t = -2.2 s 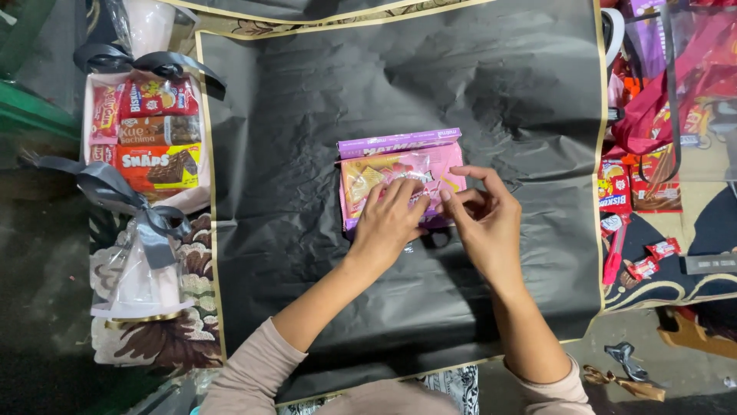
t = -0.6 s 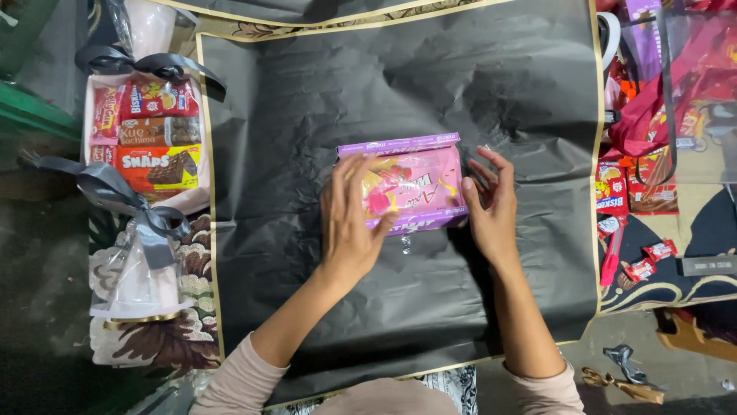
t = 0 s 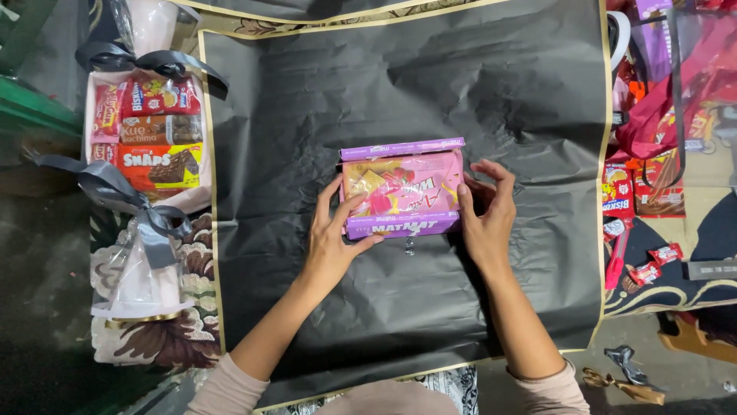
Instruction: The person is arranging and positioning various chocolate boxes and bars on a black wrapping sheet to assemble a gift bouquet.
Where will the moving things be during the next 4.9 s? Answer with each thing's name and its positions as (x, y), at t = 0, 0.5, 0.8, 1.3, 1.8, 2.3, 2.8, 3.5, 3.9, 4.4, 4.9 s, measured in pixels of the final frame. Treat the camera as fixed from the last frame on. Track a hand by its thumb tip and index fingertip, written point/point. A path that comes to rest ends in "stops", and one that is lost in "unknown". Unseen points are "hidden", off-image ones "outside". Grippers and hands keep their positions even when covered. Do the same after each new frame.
left hand: (380, 241)/(363, 196) (378, 238)/(369, 211) (378, 237)/(368, 208) (406, 235)/(422, 202) (407, 223)/(425, 194) (405, 228)/(422, 198) (409, 231)/(419, 197) (407, 234)/(418, 210) (409, 231)/(420, 208) (415, 222)/(429, 206) (411, 222)/(427, 207)
right hand: (462, 185)/(484, 164) (438, 234)/(467, 169) (442, 230)/(469, 173) (441, 231)/(469, 171) (531, 216)/(535, 155) (487, 214)/(473, 173) (496, 225)/(468, 193) (485, 193)/(451, 172) (474, 197)/(439, 177) (475, 202)/(441, 182) (494, 203)/(451, 190)

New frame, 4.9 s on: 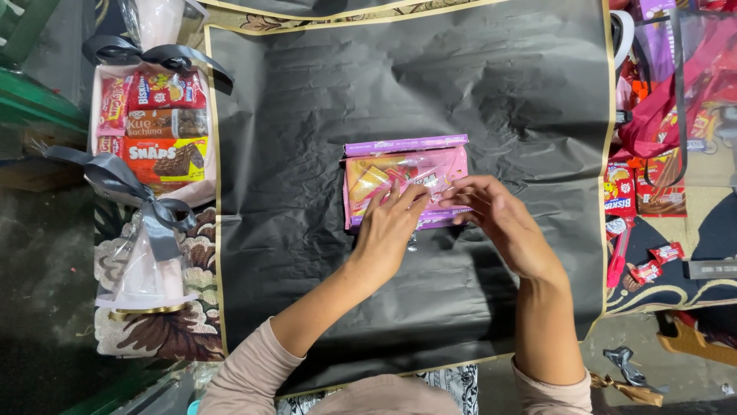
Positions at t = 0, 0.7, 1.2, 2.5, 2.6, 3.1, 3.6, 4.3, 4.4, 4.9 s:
left hand: (414, 216)/(430, 201) (410, 228)/(422, 205) (405, 228)/(426, 179) (411, 223)/(426, 210) (412, 223)/(427, 212) (413, 226)/(427, 211) (414, 228)/(430, 203) (370, 181)/(340, 131) (370, 180)/(345, 134) (369, 175)/(348, 137)
right hand: (498, 196)/(455, 183) (528, 172)/(478, 162) (513, 198)/(468, 189) (489, 242)/(448, 228) (480, 250)/(442, 237) (454, 234)/(426, 229) (452, 238)/(435, 239) (446, 151)/(447, 127) (446, 150)/(443, 132) (449, 148)/(446, 133)

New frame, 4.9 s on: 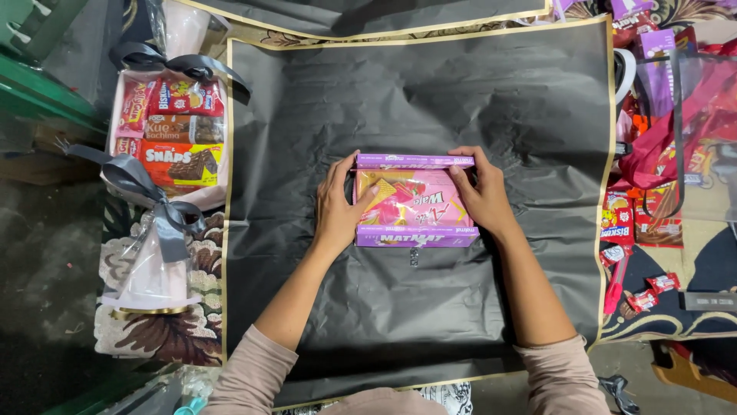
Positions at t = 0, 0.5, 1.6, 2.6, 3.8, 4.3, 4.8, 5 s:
left hand: (376, 190)/(358, 152) (376, 193)/(356, 149) (379, 195)/(359, 154) (376, 193)/(359, 155) (367, 268)/(364, 161) (366, 255)/(352, 154) stops
right hand: (454, 168)/(452, 154) (464, 175)/(467, 135) (430, 243)/(442, 234) (431, 241)/(441, 227) (432, 243)/(447, 202) (432, 244)/(444, 207) (447, 256)/(458, 192) (484, 189)/(480, 167)

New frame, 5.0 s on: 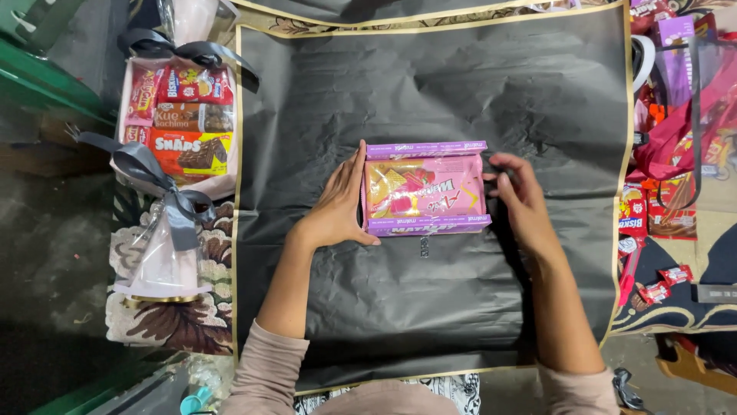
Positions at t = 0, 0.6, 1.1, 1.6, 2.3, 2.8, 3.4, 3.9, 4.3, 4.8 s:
right hand: (497, 180)/(492, 158) (472, 163)/(467, 148) (480, 267)/(483, 152) (468, 246)/(486, 150) (480, 257)/(506, 143) (646, 110)/(641, 136) (681, 139)/(673, 155) (638, 161)/(632, 175) (643, 162)/(637, 169) (676, 187)/(654, 203)

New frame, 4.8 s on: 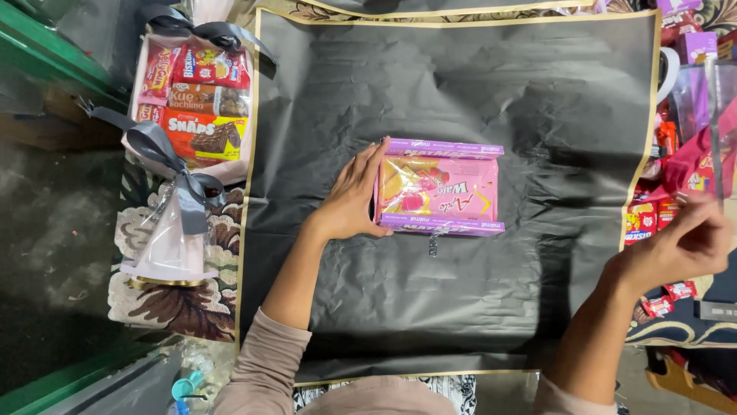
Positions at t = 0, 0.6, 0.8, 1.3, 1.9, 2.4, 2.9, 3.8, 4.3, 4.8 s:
small piece of clear tape: (682, 199) (469, 253) (468, 251) (463, 240) stops
right hand: (698, 200)/(673, 215) (472, 254)/(469, 254) (471, 249)/(468, 251) (464, 237)/(462, 246) (459, 237)/(463, 255) (453, 247)/(466, 254) (468, 248)/(462, 243) (474, 249)/(461, 240) (471, 246)/(460, 240) (468, 246)/(459, 241)

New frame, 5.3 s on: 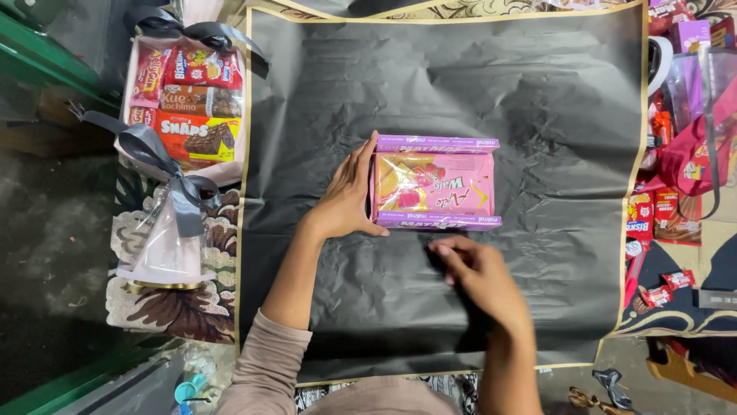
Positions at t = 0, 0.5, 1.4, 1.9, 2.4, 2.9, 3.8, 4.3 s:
clear bag with red handles: (707, 133) (707, 133) (707, 133) (707, 133) (707, 133) (707, 133) (728, 147) (731, 145)
left hand: (386, 239)/(376, 135) (383, 240)/(374, 139) (386, 248)/(373, 137) (393, 251)/(372, 138) (385, 241)/(373, 137) (392, 246)/(373, 136) (321, 143)/(348, 127) (318, 144)/(351, 130)
right hand: (440, 251)/(430, 248) (472, 231)/(498, 226) (471, 230)/(494, 214) (478, 229)/(496, 206) (469, 230)/(489, 211) (470, 227)/(488, 208) (672, 219)/(706, 233) (672, 223)/(689, 210)

